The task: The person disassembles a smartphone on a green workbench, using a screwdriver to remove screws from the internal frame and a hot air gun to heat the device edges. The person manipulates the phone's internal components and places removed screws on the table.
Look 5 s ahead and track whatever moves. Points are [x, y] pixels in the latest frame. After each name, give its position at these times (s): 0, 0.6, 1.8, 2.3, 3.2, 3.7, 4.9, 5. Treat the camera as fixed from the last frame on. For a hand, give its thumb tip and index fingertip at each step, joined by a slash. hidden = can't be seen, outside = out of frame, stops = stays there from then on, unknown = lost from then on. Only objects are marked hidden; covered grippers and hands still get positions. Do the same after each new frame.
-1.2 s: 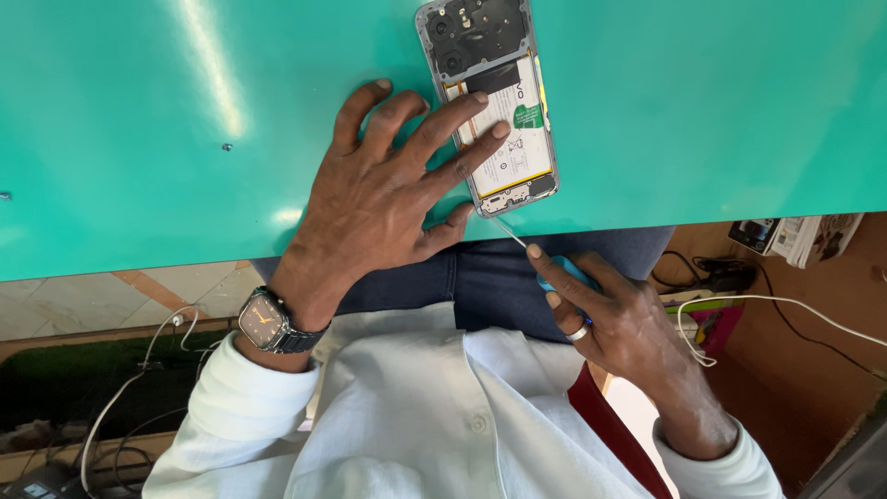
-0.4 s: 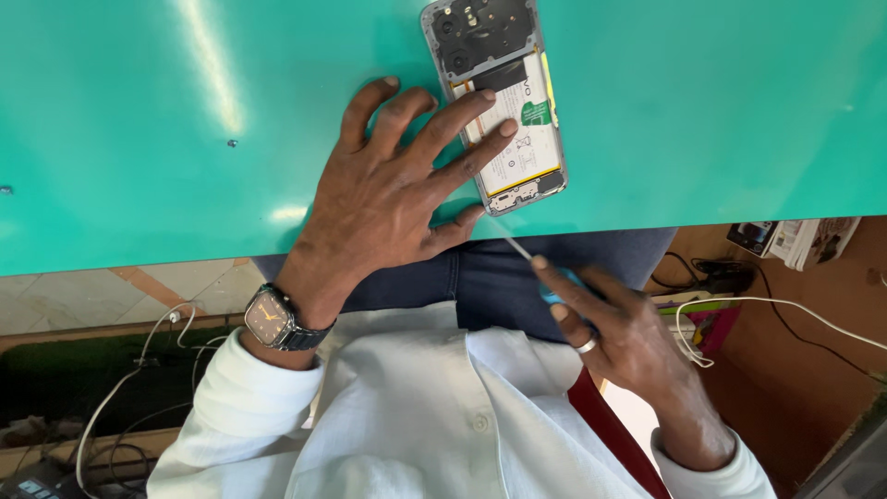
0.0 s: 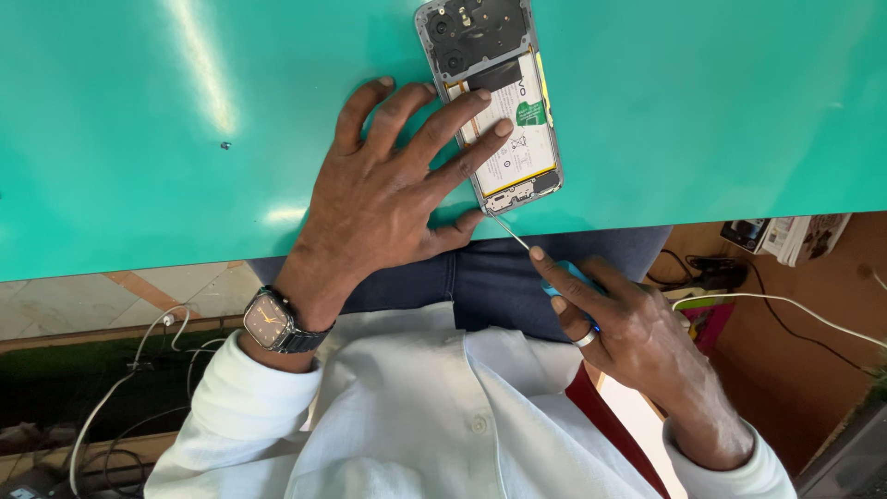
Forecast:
opened smartphone with exposed battery: [491, 103] [495, 103] [527, 106] [528, 109] [526, 107] [525, 107] [518, 98] [519, 98]
blue electric rotary tool with metal rod: [574, 286] [598, 277] [556, 247] [569, 258] [532, 302] [536, 303] [513, 288] [517, 288]
left hand: [478, 209]/[493, 132] [489, 217]/[500, 129] [480, 237]/[515, 129] [444, 210]/[542, 130] [487, 212]/[544, 117] [487, 216]/[541, 111] [484, 210]/[527, 100] [484, 211]/[524, 99]
right hand: [559, 304]/[539, 254] [595, 311]/[556, 248] [546, 275]/[509, 231] [562, 290]/[531, 247] [518, 319]/[518, 266] [522, 312]/[526, 263] [503, 297]/[510, 245] [515, 296]/[521, 244]

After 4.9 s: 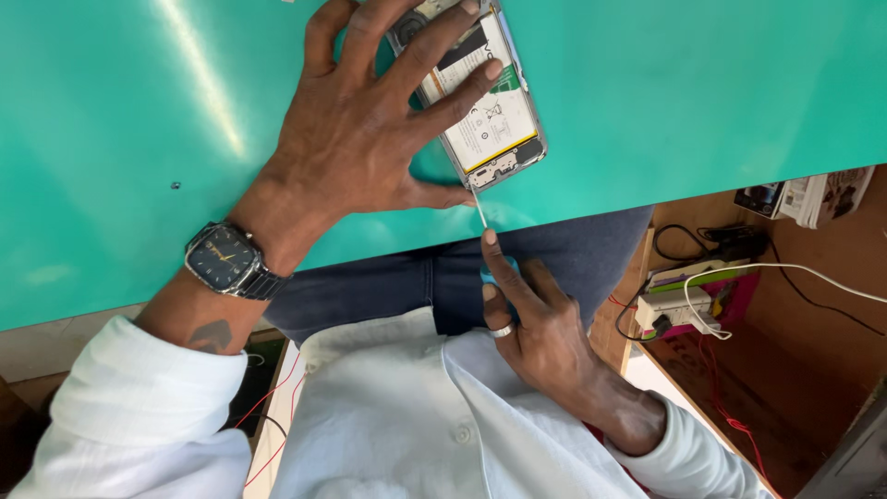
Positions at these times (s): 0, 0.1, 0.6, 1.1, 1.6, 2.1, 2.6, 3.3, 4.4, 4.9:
opened smartphone with exposed battery: [471, 80] [473, 80] [398, 53] [370, 61] [383, 54] [388, 57] [399, 57] [397, 70] [296, 45] outside
blue electric rotary tool with metal rod: [504, 281] [508, 281] [555, 19] [568, 28] stops
thin metal tweezers: hidden hidden outside [485, 14] [455, 175] [446, 184] [454, 200] [470, 214] [428, 154] [393, 107]
left hand: [457, 205]/[478, 81] [457, 205]/[476, 81] [393, 184]/[401, 81] [390, 192]/[280, 115] [389, 190]/[312, 130] [380, 189]/[316, 130] [379, 193]/[329, 141] [401, 217]/[350, 177] [352, 159]/[293, 115] [254, 8]/outside
right hand: [492, 293]/[491, 238] [504, 291]/[502, 236] [518, 2]/outside unknown

